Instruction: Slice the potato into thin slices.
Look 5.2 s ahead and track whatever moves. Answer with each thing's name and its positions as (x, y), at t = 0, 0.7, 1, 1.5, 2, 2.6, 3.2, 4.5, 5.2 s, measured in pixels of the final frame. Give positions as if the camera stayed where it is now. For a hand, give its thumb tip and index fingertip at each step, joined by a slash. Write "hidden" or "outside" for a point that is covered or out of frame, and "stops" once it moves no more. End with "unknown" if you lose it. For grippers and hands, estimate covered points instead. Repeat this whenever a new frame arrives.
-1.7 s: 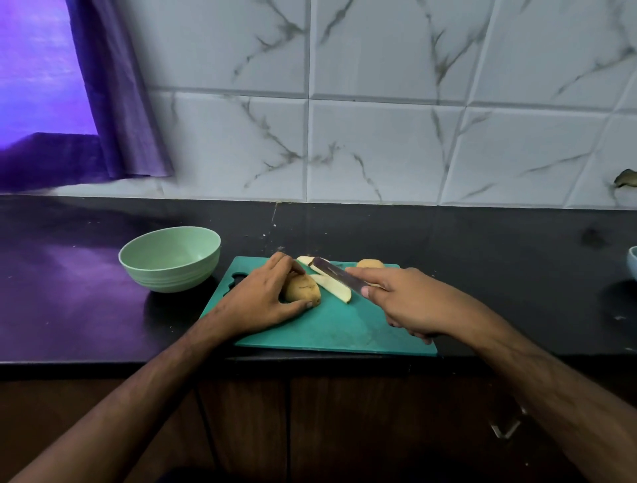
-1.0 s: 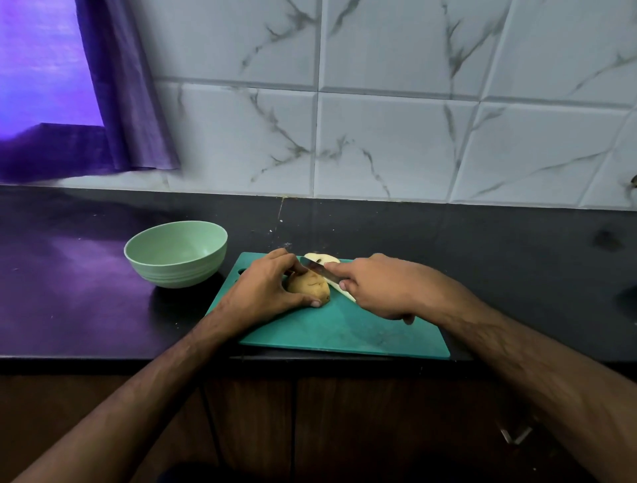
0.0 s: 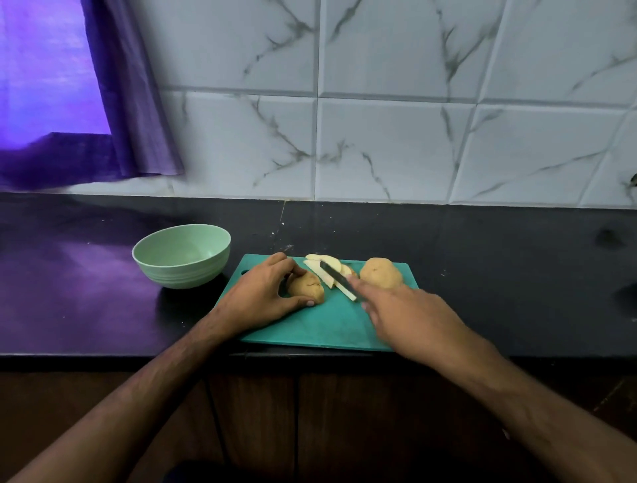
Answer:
black-handled kitchen knife: (344, 282) (324, 278) (312, 273) (336, 311) (341, 273) (317, 281) (311, 284) (308, 282) (326, 315)
left hand: (315, 303)/(304, 276) (315, 302)/(304, 275) (310, 304)/(301, 280) (310, 301)/(301, 276) (307, 302)/(299, 275) (311, 301)/(301, 276) (309, 301)/(295, 280) (306, 299)/(290, 282) (305, 300)/(290, 283)
right hand: (366, 294)/(342, 267) (340, 280)/(320, 265) (329, 275)/(312, 270) (349, 336)/(334, 291) (355, 279)/(335, 256) (332, 284)/(312, 260) (329, 306)/(311, 277) (328, 291)/(307, 265) (343, 336)/(326, 292)

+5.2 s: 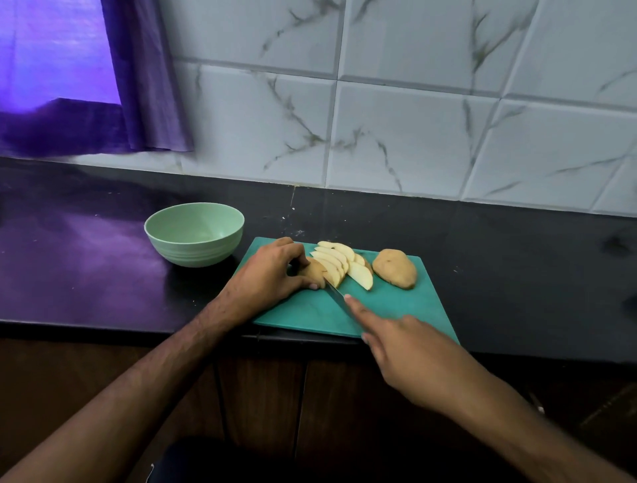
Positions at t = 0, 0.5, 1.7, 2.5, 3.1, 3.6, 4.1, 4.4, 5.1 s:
black-handled kitchen knife: (342, 303) (330, 275) (322, 270) (341, 297) (322, 272) (319, 274) (310, 272) (310, 278) (338, 296)
left hand: (318, 286)/(303, 268) (316, 283)/(297, 273) (310, 284)/(302, 273) (308, 284)/(302, 269) (304, 282)/(301, 274) (303, 282)/(300, 274) stops
right hand: (358, 325)/(343, 280) (350, 289)/(333, 264) (340, 279)/(322, 251) (354, 310)/(335, 276) (340, 291)/(324, 258) (336, 292)/(320, 260) (332, 294)/(312, 259) (331, 305)/(314, 270) (349, 304)/(329, 272)

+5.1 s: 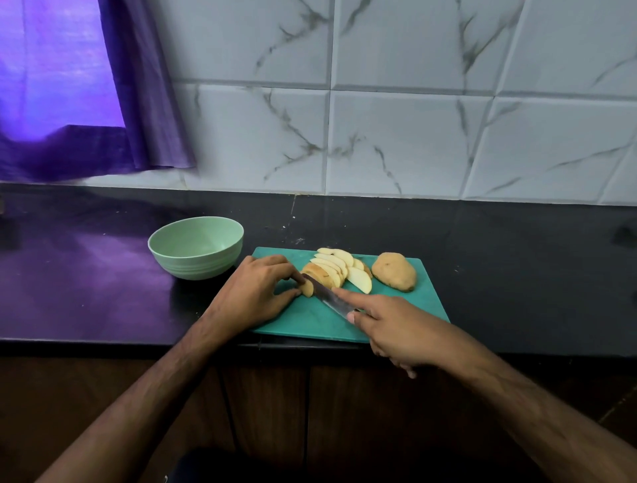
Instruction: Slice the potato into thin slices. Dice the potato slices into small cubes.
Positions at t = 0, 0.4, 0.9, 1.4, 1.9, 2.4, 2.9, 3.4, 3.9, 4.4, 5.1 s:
black-handled kitchen knife: (335, 302) (334, 301) (321, 303) (337, 318) (337, 297) (421, 226) (426, 235) stops
bunch of potato slices: (331, 268) (331, 268) (331, 268) (331, 268) (331, 268) (331, 268) (339, 270) (338, 274) (336, 273) (310, 260) (316, 257)
left hand: (299, 292)/(302, 283) (300, 295)/(300, 289) (293, 297)/(293, 294) (294, 297)/(293, 295) (296, 296)/(298, 291) (288, 280)/(306, 267) (308, 282)/(357, 238) (309, 284)/(344, 262) (313, 289)/(348, 268) (308, 273)/(312, 249) (356, 265)/(366, 256)
right hand: (346, 309)/(326, 279) (348, 312)/(327, 281) (338, 317)/(314, 286) (361, 341)/(331, 305) (353, 307)/(327, 282) (431, 236)/(424, 204) (432, 244)/(431, 214) stops

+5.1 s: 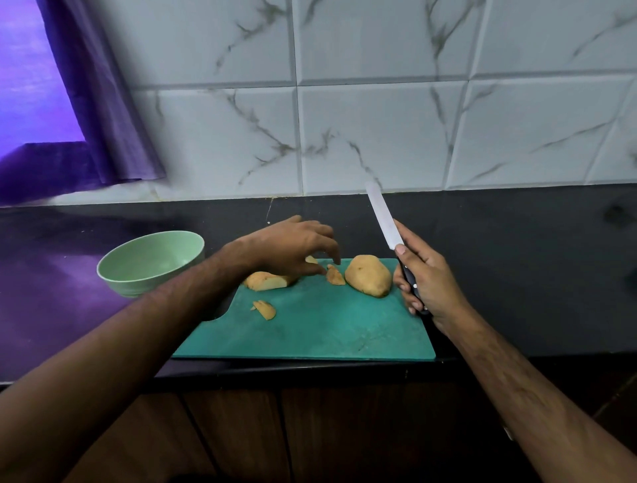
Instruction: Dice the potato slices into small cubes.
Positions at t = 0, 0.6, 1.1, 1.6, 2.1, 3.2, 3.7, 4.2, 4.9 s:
black-handled kitchen knife: (392, 237) (390, 237) (391, 239) (390, 239) (383, 241) (346, 319) (347, 310) (332, 316) (326, 319)
cut potato piece: (264, 310) (264, 310) (294, 315) (309, 310) (307, 297) stops
left hand: (326, 273)/(338, 261) (284, 277)/(292, 277) (284, 308)/(292, 305) (318, 320)/(313, 302) (305, 300)/(306, 292) (306, 302)/(307, 299) (311, 303)/(306, 302) (307, 302)/(305, 300) (304, 302)/(301, 302)
right hand: (400, 246)/(395, 216) (400, 246)/(393, 217) (398, 249)/(393, 219) (398, 249)/(392, 219) (392, 251)/(386, 221) (357, 333)/(335, 300) (359, 314)/(336, 285) (350, 330)/(327, 290) (345, 335)/(323, 293)

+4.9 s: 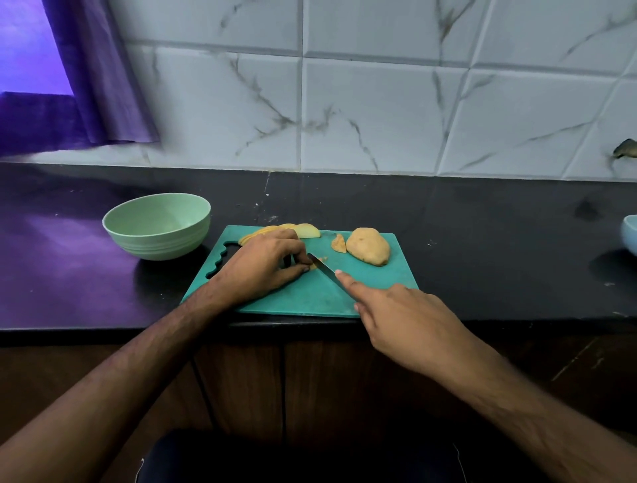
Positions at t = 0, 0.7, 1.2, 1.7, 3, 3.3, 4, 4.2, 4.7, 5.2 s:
cut potato piece: (313, 266) (311, 265) (311, 266) (309, 265) (307, 265) (307, 265) (300, 267) stops
left hand: (309, 266)/(306, 266) (312, 266)/(302, 265) (309, 266)/(304, 263) (307, 266)/(302, 265) (301, 273)/(306, 257) (299, 271)/(306, 256) (292, 275)/(291, 265) (294, 271)/(291, 269) (293, 273)/(287, 272) (293, 271)/(286, 271)
right hand: (352, 293)/(333, 255) (359, 295)/(342, 258) (355, 297)/(336, 256) (353, 301)/(335, 258) (357, 296)/(340, 259) (356, 299)/(336, 262) (352, 293)/(330, 258) (349, 300)/(329, 265) (344, 300)/(323, 262) (342, 282)/(321, 251)

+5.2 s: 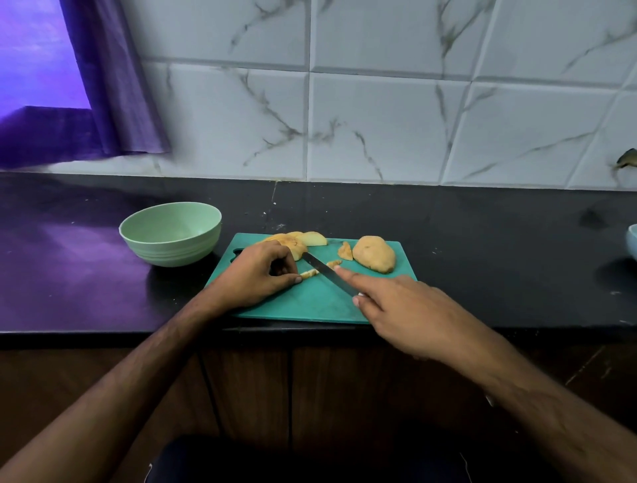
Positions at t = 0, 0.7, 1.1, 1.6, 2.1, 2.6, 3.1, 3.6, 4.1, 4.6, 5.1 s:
black-handled kitchen knife: (338, 280) (346, 278) (336, 285) (369, 277) (339, 300) (349, 286) (371, 262) (362, 276) (346, 287) (338, 285) (348, 298)
cut potato piece: (309, 274) (314, 272) (314, 272) (314, 272) (314, 272) (331, 264) (342, 255) stops
small potato end piece: (344, 251) (344, 251) (344, 251) (344, 251) (347, 251) (336, 227) (307, 276) (308, 287) (317, 283) stops
left hand: (301, 278)/(295, 278) (285, 268)/(294, 270) (296, 274)/(309, 268) (295, 254)/(305, 251) (343, 248)/(355, 243) (336, 230)/(331, 219) (309, 269)/(303, 265) (299, 292)/(309, 278) (309, 283)/(307, 279) stops
right hand: (350, 289)/(329, 258) (356, 287)/(336, 252) (350, 295)/(330, 263) (380, 285)/(359, 254) (359, 314)/(335, 280) (367, 294)/(343, 267) (384, 267)/(364, 243) (376, 284)/(354, 259) (357, 293)/(334, 270) (353, 293)/(326, 269) (366, 311)/(338, 280)

